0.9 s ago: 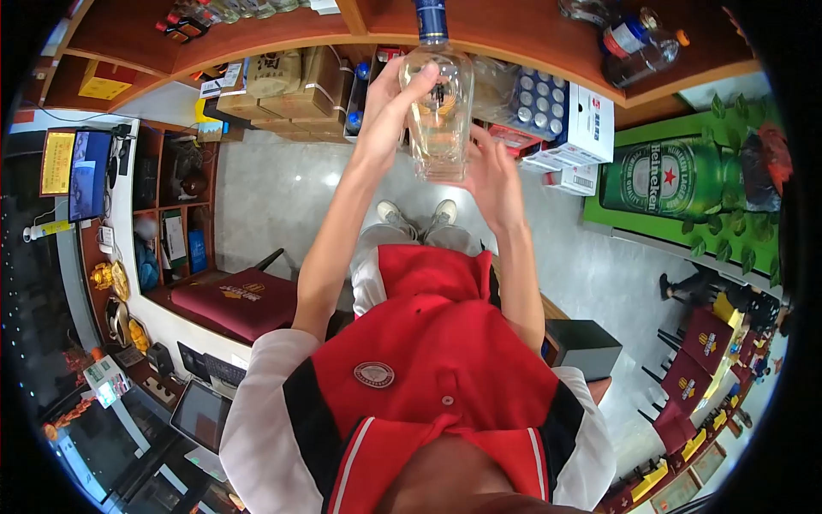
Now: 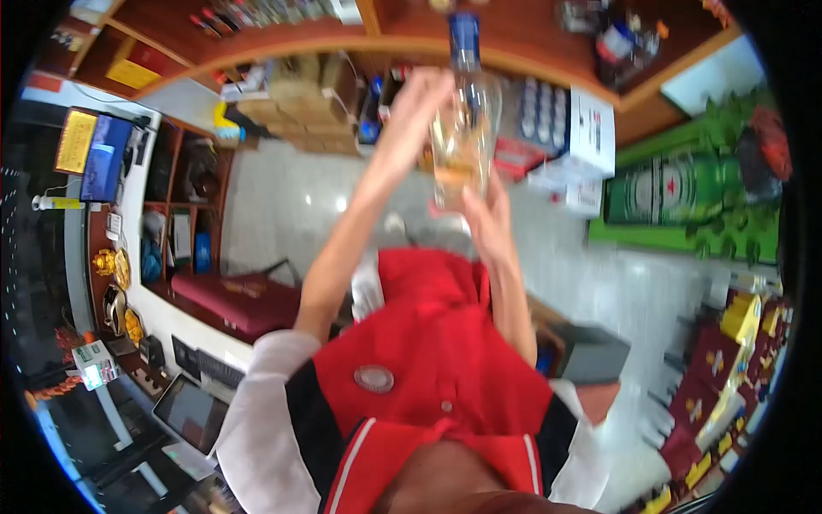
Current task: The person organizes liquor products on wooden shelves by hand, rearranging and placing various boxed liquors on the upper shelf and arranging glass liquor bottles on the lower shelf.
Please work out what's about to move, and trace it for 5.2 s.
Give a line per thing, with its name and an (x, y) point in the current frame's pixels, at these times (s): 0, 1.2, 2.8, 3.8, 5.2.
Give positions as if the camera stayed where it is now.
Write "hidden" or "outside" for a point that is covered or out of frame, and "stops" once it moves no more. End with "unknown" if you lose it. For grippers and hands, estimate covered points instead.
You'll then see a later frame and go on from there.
clear liquor bottle with red and yellow label: hidden outside outside outside (461, 151)

